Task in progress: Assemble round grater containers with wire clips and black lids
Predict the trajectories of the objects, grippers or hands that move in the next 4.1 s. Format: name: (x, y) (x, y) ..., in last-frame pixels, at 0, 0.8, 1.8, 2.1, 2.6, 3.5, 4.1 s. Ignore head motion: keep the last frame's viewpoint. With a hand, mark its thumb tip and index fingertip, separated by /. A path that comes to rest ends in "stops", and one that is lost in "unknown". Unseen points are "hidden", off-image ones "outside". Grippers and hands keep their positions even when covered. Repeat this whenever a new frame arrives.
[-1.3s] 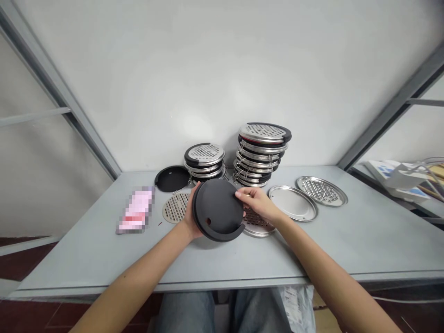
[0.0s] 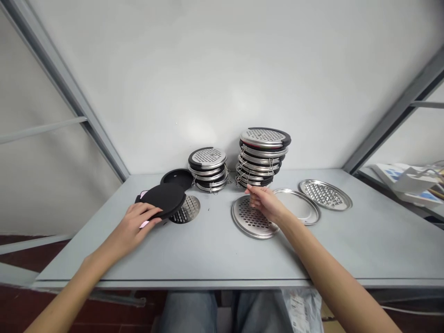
black round lid: (162, 200) (177, 189) (175, 182) stops
small wire clip: (247, 187) (245, 190) (242, 192) stops
left hand: (158, 220)/(163, 213) (186, 200)/(185, 197) (185, 192)/(184, 190) (186, 191)/(185, 190) (184, 188)/(184, 186) stops
right hand: (247, 184)/(248, 194) (246, 186)/(245, 196) (242, 189)/(241, 199) (242, 189)/(242, 199) (241, 190)/(241, 200) stops

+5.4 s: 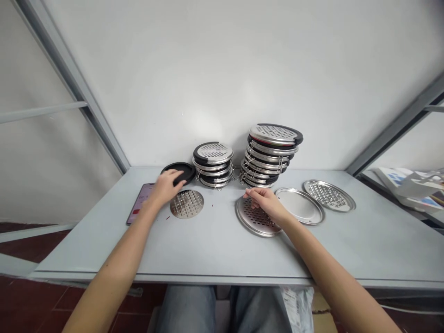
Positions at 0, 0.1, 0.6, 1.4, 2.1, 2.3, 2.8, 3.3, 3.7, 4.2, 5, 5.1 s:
small wire clip: (246, 191) (246, 192) (245, 191) (244, 192) (245, 192) (245, 191) (244, 190) (240, 193) (236, 195) (237, 198) stops
left hand: (182, 179)/(182, 171) (163, 171)/(164, 165) (159, 182)/(153, 171) (178, 187)/(182, 180) (177, 185)/(181, 178) (181, 180)/(182, 172) (237, 198)/(246, 193) (234, 202)/(234, 201) (231, 199)/(233, 198) (236, 206)/(238, 207) (235, 200)/(235, 208) (237, 199)/(236, 209)
right hand: (246, 189)/(245, 198) (246, 189)/(245, 198) (245, 189)/(244, 198) (245, 190)/(243, 199) (245, 189)/(243, 199) (245, 189)/(244, 198) (246, 190)/(240, 190) (243, 193)/(239, 190) (240, 198)/(238, 197) (241, 196)/(238, 195) (241, 196)/(235, 193) (238, 201)/(234, 194)

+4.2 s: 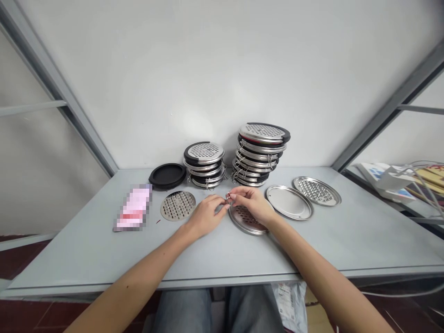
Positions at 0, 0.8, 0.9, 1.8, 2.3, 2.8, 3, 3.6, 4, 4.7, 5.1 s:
left hand: (227, 206)/(230, 207) (226, 200)/(226, 208) (227, 199)/(227, 209) (223, 195)/(221, 205) (233, 208)/(231, 204) (230, 200)/(232, 210) (226, 196)/(230, 201) (224, 197)/(228, 192) (223, 198)/(228, 191) (227, 201)/(227, 191) (227, 200)/(230, 198)

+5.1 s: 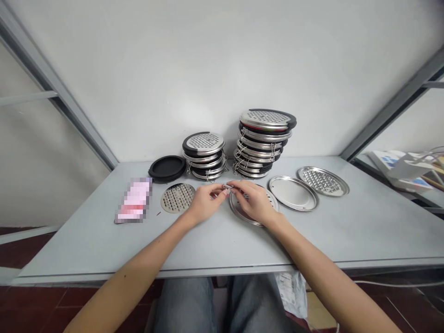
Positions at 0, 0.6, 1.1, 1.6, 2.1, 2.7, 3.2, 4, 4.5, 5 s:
left hand: (227, 191)/(230, 189) (222, 184)/(221, 188) (221, 186)/(218, 197) (222, 185)/(222, 192) (223, 184)/(227, 185) (223, 184)/(228, 187) (225, 183)/(229, 180) (224, 189)/(231, 179) stops

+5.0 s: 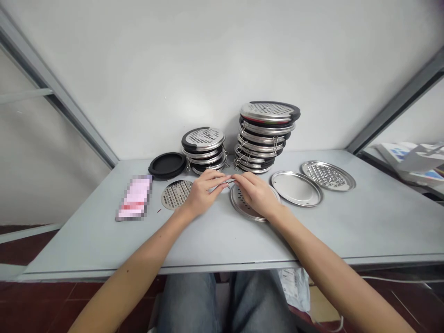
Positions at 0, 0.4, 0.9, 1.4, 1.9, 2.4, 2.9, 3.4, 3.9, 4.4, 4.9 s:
small wire clip: (230, 180) (229, 180) (229, 182) (229, 182) (230, 182) (227, 186) (227, 185) (227, 186) (234, 179) (242, 171) (237, 171)
left hand: (227, 185)/(233, 177) (224, 186)/(233, 177) (224, 186)/(231, 181) (227, 185)/(233, 179) (225, 182)/(225, 183) (224, 186)/(222, 196) (225, 184)/(219, 195) (226, 185)/(217, 193) (231, 181)/(222, 188) (238, 174)/(233, 182) (249, 169)/(242, 177)
right hand: (238, 184)/(229, 178) (237, 185)/(227, 178) (235, 184)/(226, 182) (237, 186)/(227, 180) (239, 185)/(229, 181) (236, 188)/(227, 185) (235, 188)/(228, 185) (236, 188)/(228, 187) (241, 184)/(231, 178) (246, 177)/(235, 170) (251, 174)/(241, 165)

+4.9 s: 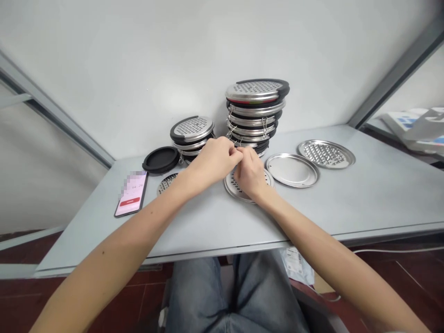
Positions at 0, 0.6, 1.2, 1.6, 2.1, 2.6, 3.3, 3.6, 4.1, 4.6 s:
small wire clip: (225, 159) (220, 160) (220, 162) (218, 165) stops
left hand: (235, 155)/(227, 164) (220, 159)/(217, 170) (219, 168)/(219, 162) (215, 165)/(217, 168) (218, 166)/(217, 169) (216, 166)/(216, 173) (217, 164)/(224, 168) (216, 164)/(216, 167) (215, 169)/(210, 181) (215, 168)/(209, 180)
right hand: (240, 160)/(229, 152) (231, 165)/(221, 159) (226, 168)/(217, 163) (226, 168)/(219, 164) (226, 170)/(217, 164) (226, 171)/(215, 165) (228, 169)/(219, 164) (226, 169)/(218, 164) (226, 172)/(216, 168) (225, 173)/(216, 169)

